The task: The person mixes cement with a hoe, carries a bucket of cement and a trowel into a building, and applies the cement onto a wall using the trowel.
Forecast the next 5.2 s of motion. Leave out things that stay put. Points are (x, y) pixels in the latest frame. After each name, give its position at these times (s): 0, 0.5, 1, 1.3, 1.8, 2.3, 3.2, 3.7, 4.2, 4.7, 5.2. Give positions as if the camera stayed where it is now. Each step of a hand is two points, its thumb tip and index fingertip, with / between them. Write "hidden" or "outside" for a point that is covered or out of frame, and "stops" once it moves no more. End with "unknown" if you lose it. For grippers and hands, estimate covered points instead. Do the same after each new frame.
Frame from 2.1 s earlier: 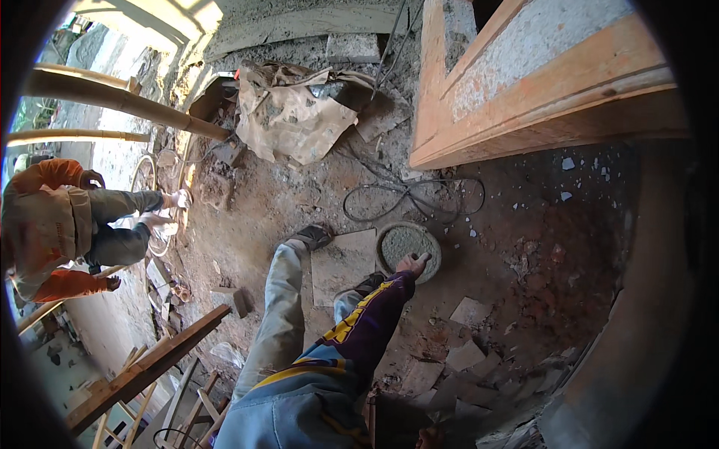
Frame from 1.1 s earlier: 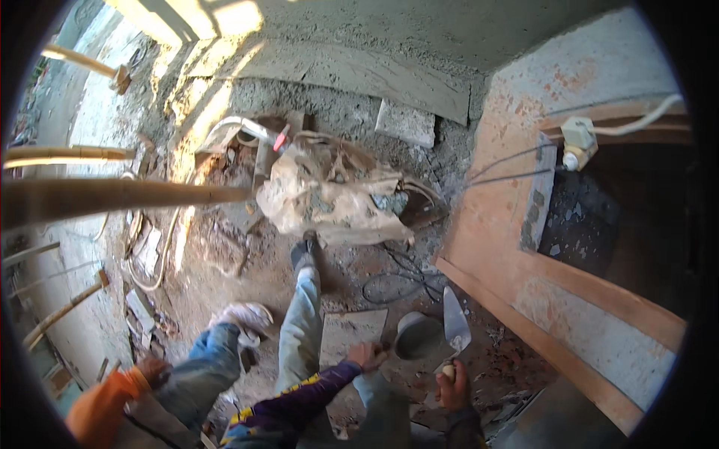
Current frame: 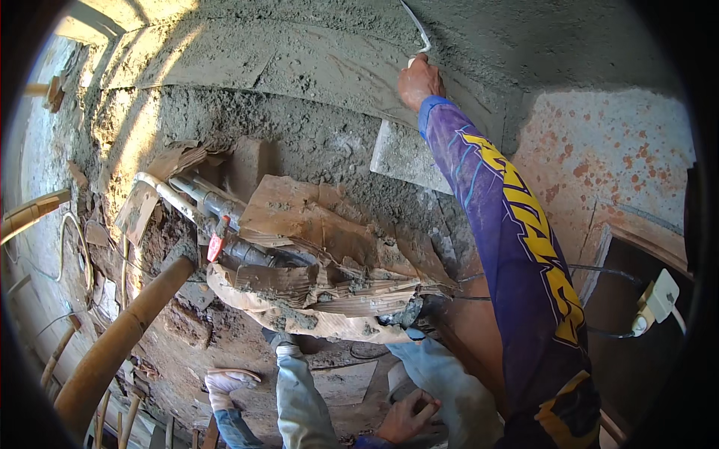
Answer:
steel trowel with wooden handle: (419, 31) (414, 28) (413, 25) (421, 30) (414, 20) (404, 30) (405, 32) (412, 34) (406, 38) (402, 19) (401, 29)
left hand: (437, 411)/(430, 399) (437, 396)/(432, 401) (441, 399)/(439, 399) (440, 393)/(441, 394) (444, 391)/(445, 391) (439, 393)/(441, 391) (437, 385)/(440, 385) stops
right hand: (406, 70)/(420, 66) (402, 64)/(412, 59) (414, 77)/(407, 65) (423, 66)/(429, 64) (408, 73)/(413, 68) (390, 76)/(395, 74) (369, 69)/(375, 67) (386, 68)/(392, 72) (395, 91)/(392, 72) (385, 66)/(390, 59) (367, 74)/(373, 72)

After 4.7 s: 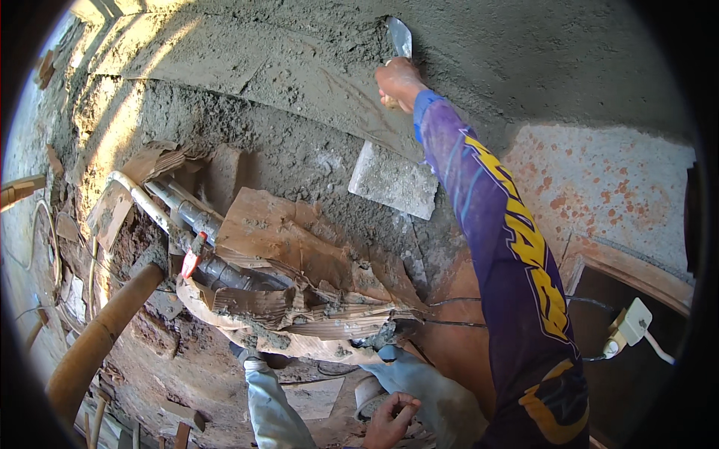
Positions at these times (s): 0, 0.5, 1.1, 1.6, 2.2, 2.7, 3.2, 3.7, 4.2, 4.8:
bucket of wet cement: (372, 396) (372, 396) (372, 396) (372, 396) (372, 396) (372, 396) (372, 396) (375, 393) (406, 426) (458, 443)
steel trowel with wooden handle: (400, 40) (397, 50) (385, 47) (402, 62) (450, 283) outside outside outside outside outside
left hand: (412, 405)/(415, 404) (409, 405)/(413, 404) (412, 403)/(414, 406) (402, 406)/(399, 409) outside outside outside (379, 409)/(366, 396) (427, 422)/(420, 425) (469, 446)/(466, 445)
right hand: (375, 86)/(381, 80) (356, 92)/(361, 91) (353, 64)/(355, 66) (387, 106)/(394, 106) (418, 343)/(440, 313) outside outside outside outside outside

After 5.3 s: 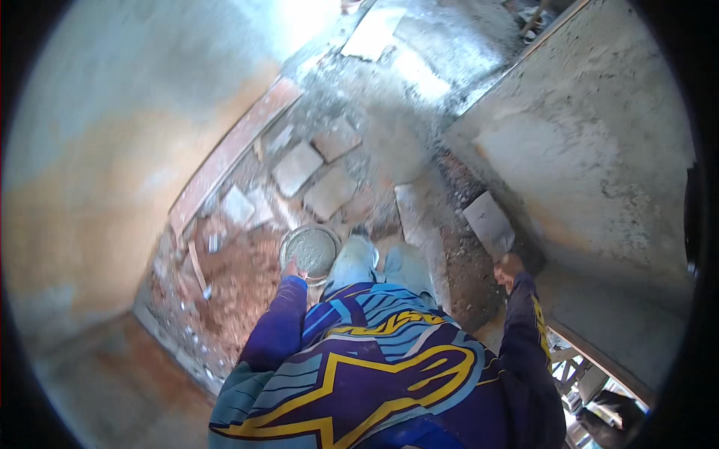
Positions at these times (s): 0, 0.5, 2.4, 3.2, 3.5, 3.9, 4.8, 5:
bucket of wet cement: (310, 253) (316, 133) outside outside outside outside (262, 12) (226, 34)
left hand: (294, 253)/(295, 260) (299, 120)/(299, 127) outside outside outside outside outside/(258, 4) (221, 23)/(223, 25)
right hand: (499, 269)/(499, 267) (463, 163)/(465, 168) outside outside outside outside outside outside

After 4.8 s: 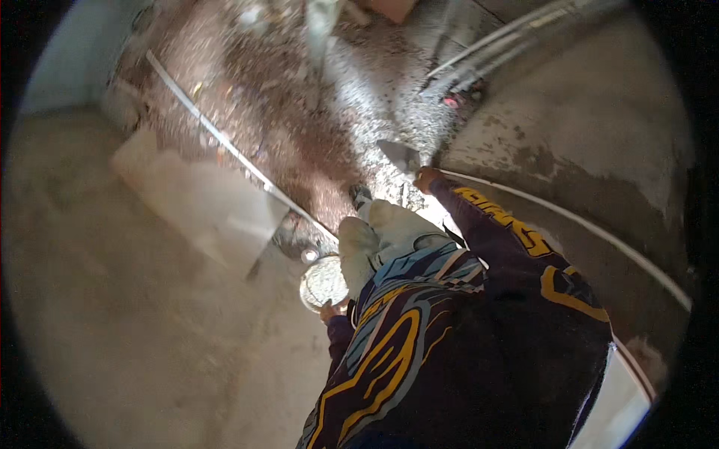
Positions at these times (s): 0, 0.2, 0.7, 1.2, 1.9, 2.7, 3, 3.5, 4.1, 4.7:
bucket of wet cement: (326, 284) (280, 248) (284, 156) (380, 113) (412, 111) stops
steel trowel with wooden handle: (402, 159) (411, 174) (405, 228) (399, 212) (388, 153) (414, 130) (418, 124) (400, 136) (413, 145) (411, 131)
left hand: (325, 297)/(324, 297) (279, 259)/(277, 262) (281, 167)/(275, 165) (382, 125)/(375, 116) (415, 86)/(413, 84) (316, 126)/(317, 119) (320, 127)/(324, 121) (319, 150)/(327, 140) (318, 151)/(322, 144) (311, 140)/(317, 134)
right hand: (412, 186)/(417, 179) (414, 201)/(419, 196) (384, 245)/(387, 246) (382, 227)/(385, 236) (374, 164)/(374, 169) (405, 140)/(404, 147) (406, 132)/(406, 137) (401, 156)/(397, 151) (407, 161)/(408, 167) (403, 144)/(403, 149)

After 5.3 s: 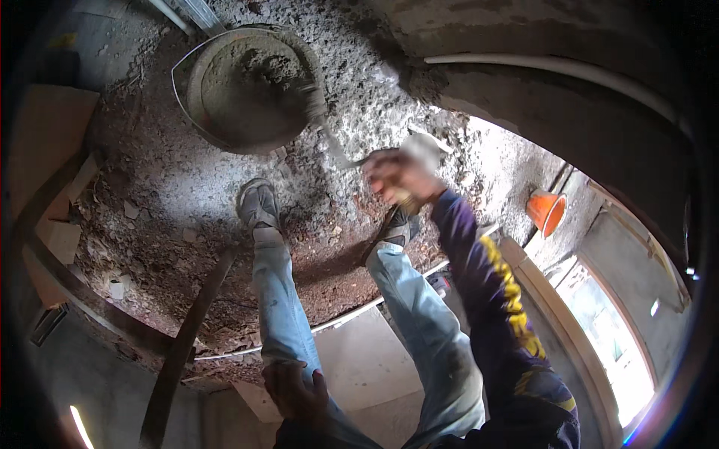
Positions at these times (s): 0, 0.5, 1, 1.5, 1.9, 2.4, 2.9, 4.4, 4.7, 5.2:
steel trowel with wooden handle: (330, 141) (330, 118) (288, 107) (333, 136) (397, 97) (412, 94) (409, 96) (423, 90) (343, 101) (303, 111)
left hand: (314, 374)/(300, 367) (315, 369)/(301, 362) (290, 372)/(274, 362) (312, 369)/(298, 364) (340, 362)/(323, 360) (326, 365)/(309, 363) (310, 369)/(299, 365) (317, 364)/(308, 361) (303, 366)/(293, 363) (279, 368)/(267, 364)
right hand: (371, 171)/(363, 170) (391, 164)/(398, 160) (317, 143)/(334, 145) (375, 175)/(369, 175) (425, 152)/(420, 154) (400, 118)/(408, 122) (403, 166)/(403, 160) (483, 176)/(476, 185) (374, 139)/(383, 139) (322, 149)/(336, 148)

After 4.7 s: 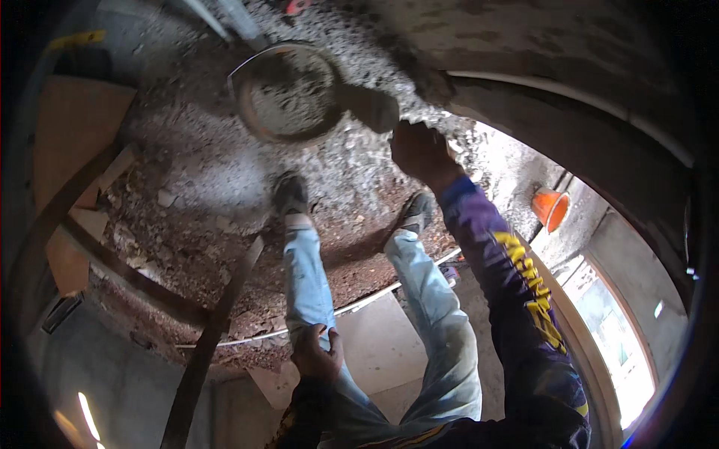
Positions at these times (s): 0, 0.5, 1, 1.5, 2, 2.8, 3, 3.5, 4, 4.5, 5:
steel trowel with wooden handle: (371, 109) (336, 115) (307, 178) (445, 122) (314, 115) (393, 146) (495, 109) (430, 90) (441, 97) (475, 107) (356, 219)
left hand: (331, 331)/(322, 328) (309, 333)/(299, 329) (319, 330)/(313, 329) (336, 331)/(328, 330) (312, 331)/(306, 330) (328, 324)/(322, 323) (338, 323)/(332, 324) (332, 328)/(327, 327) (335, 325)/(328, 324) (330, 322)/(324, 323) (331, 321)/(323, 321)
right hand: (395, 140)/(403, 140) (352, 147)/(363, 146) (361, 217)/(357, 223) (484, 201)/(482, 198) (335, 145)/(340, 140) (439, 192)/(430, 187) (525, 200)/(526, 191) (431, 126)/(436, 128) (449, 132)/(455, 138) (485, 149)/(487, 157) (420, 274)/(409, 274)

